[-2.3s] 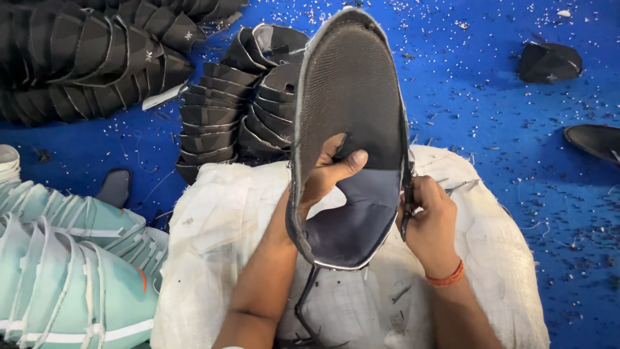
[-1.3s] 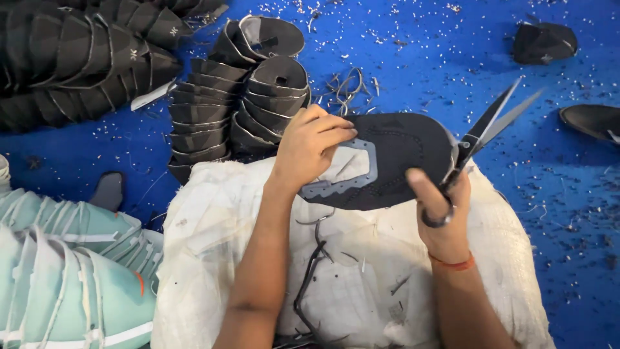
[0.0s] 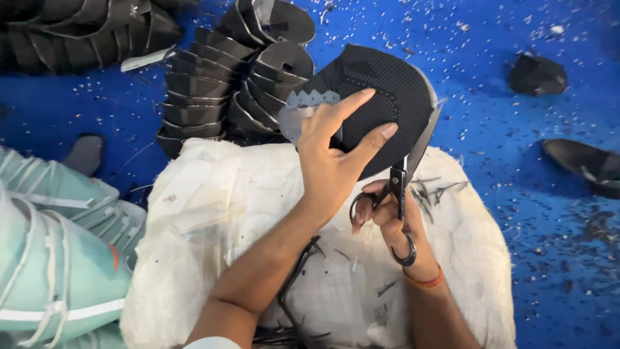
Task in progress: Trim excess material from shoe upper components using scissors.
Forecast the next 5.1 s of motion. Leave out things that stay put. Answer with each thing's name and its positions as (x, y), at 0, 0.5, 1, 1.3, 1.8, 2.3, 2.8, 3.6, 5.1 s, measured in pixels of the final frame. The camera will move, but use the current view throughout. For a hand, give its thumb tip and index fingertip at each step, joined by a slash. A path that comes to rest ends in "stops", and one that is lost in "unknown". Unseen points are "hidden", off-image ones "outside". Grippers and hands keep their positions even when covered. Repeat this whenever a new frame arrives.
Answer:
black-handled metal scissors: (399, 180) (407, 176) (406, 179) (403, 182) (403, 181) (397, 183) (425, 167) (424, 180) (484, 173)
black shoe upper with grey trim: (360, 111) (366, 115) (359, 111) (349, 117) (343, 126) (336, 131) (373, 113) (397, 128) (429, 172)
left hand: (388, 129)/(365, 93) (387, 134)/(367, 97) (381, 131)/(361, 90) (374, 147)/(367, 104) (367, 162)/(368, 119) (355, 168)/(361, 130) (377, 161)/(382, 105) (400, 168)/(401, 103) (391, 200)/(415, 190)
right hand: (393, 230)/(365, 187) (407, 225)/(376, 188) (382, 215)/(379, 195) (387, 228)/(375, 193) (384, 224)/(377, 195) (377, 226)/(371, 196) (377, 197)/(387, 180) (391, 194)/(404, 164) (449, 184)/(459, 158)

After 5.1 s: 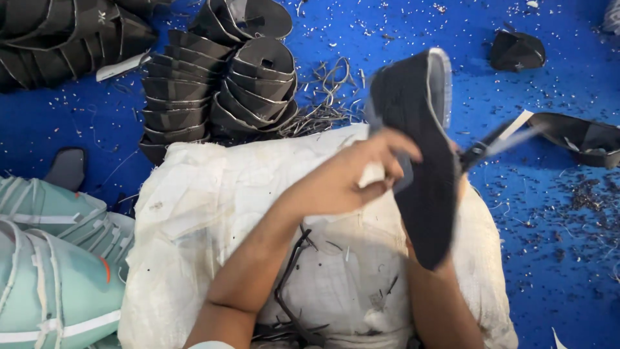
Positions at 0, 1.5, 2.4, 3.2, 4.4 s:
black-handled metal scissors: (475, 153) (313, 258) (322, 239) (342, 230) (380, 216)
black shoe upper with grey trim: (418, 155) (220, 134) (211, 137) (245, 136) (278, 133)
left hand: (381, 187)/(403, 175) (233, 91)/(260, 85) (238, 106)/(271, 116) (280, 120)/(310, 133) (312, 106)/(326, 93)
right hand: (439, 166)/(449, 139) (353, 300)/(295, 263) (352, 277)/(304, 253) (344, 274)/(326, 244) (352, 261)/(345, 217)

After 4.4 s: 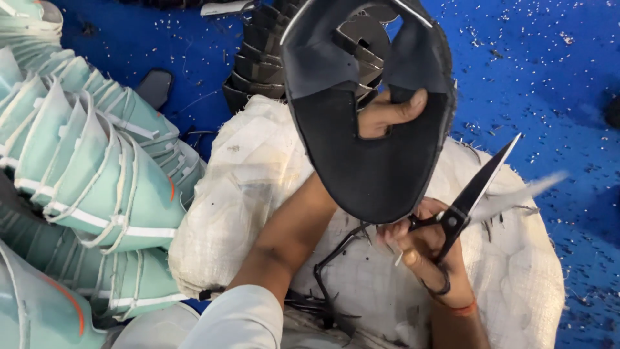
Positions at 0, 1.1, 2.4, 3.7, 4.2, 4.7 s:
black-handled metal scissors: (453, 221) (566, 201) (497, 173) outside outside hidden
black shoe upper with grey trim: (368, 107) (478, 188) hidden hidden hidden (369, 2)
left hand: (417, 87)/(434, 77) (454, 161)/(482, 127) unknown
right hand: (411, 256)/(412, 211) (514, 228)/(521, 174) (449, 184)/(478, 159) outside outside outside

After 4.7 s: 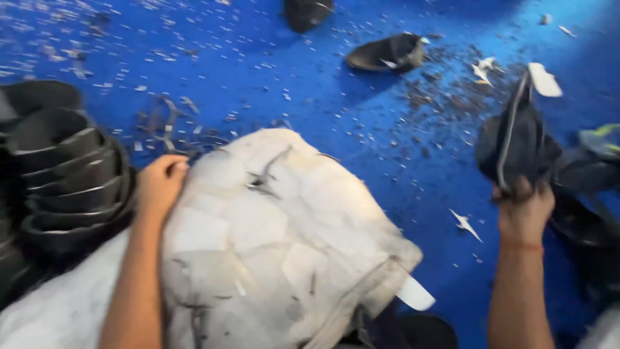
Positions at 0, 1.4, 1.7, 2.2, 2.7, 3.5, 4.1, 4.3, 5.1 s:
black-handled metal scissors: hidden (203, 162) (171, 204) (143, 334) (142, 342) outside (149, 348) outside (134, 348)
black shoe upper with grey trim: (516, 141) (68, 253) (67, 302) outside outside outside outside outside outside
left hand: (182, 164)/(181, 159) (119, 201)/(142, 189) (98, 185)/(127, 189) outside outside outside outside outside outside
right hand: (531, 180)/(520, 178) (183, 213)/(194, 195) (167, 266)/(161, 232) (192, 341)/outside (187, 341)/outside outside outside outside outside

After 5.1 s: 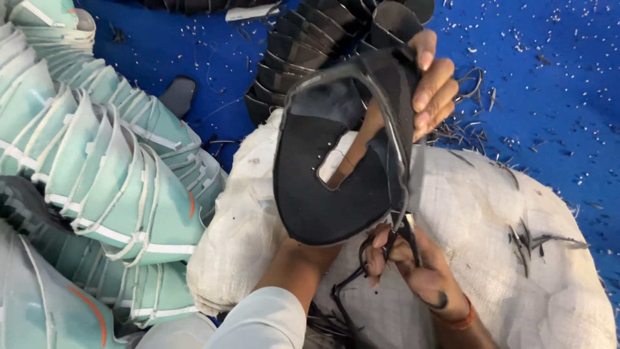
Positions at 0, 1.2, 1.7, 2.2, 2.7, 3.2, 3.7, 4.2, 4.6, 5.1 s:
black-handled metal scissors: (402, 221) (411, 207) (409, 211) (423, 216) (429, 218) (438, 210) (426, 223) (410, 227) (410, 224) (428, 224)
black shoe upper with grey trim: (344, 147) (367, 139) (364, 142) (366, 138) (370, 144) (357, 149) (348, 147) (337, 136) (328, 132) (341, 121)
left hand: (391, 86)/(424, 65) (422, 86)/(449, 87) (423, 92)/(449, 93) (424, 87)/(453, 87) (424, 97)/(455, 98) (392, 81)/outside (414, 102)/(427, 101) (411, 127)/(435, 131) (427, 149)/(433, 143) (431, 144)/(449, 162)
right hand: (420, 276)/(379, 240) (404, 251)/(393, 229) (444, 265)/(385, 228) (400, 254)/(403, 242) (444, 268)/(403, 240) (408, 250)/(415, 236) (412, 269)/(399, 240) (416, 275)/(384, 241) (411, 275)/(391, 250) (434, 281)/(400, 251)

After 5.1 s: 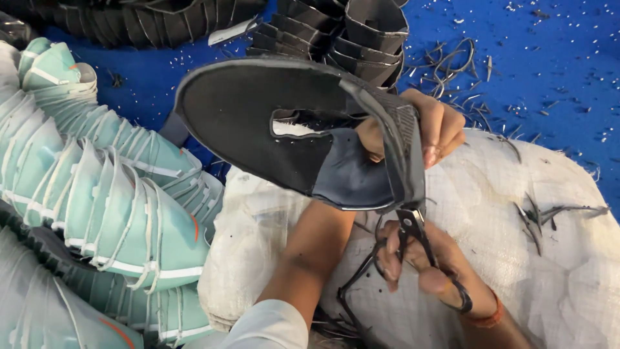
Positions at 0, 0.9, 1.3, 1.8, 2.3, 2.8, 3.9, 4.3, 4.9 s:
black-handled metal scissors: (410, 219) (407, 218) (408, 215) (426, 206) (420, 207) (436, 209) (480, 174) (463, 189) (413, 232)
black shoe upper with grey trim: (305, 134) (301, 110) (303, 108) (321, 102) (324, 98) (319, 99) (378, 88) (371, 103) (302, 130)
left hand: (393, 141)/(418, 154) (395, 123)/(414, 123) (396, 120)/(408, 123) (412, 136)/(425, 139) (407, 119)/(438, 118) (416, 135)/(425, 123) (458, 107)/(458, 119) (445, 142)/(466, 145) (394, 165)/(414, 172)
right hand: (419, 276)/(389, 249) (440, 277)/(386, 243) (387, 256)/(393, 239) (426, 257)/(411, 235) (460, 264)/(396, 230) (507, 255)/(414, 244) (471, 191)/(459, 203) unknown

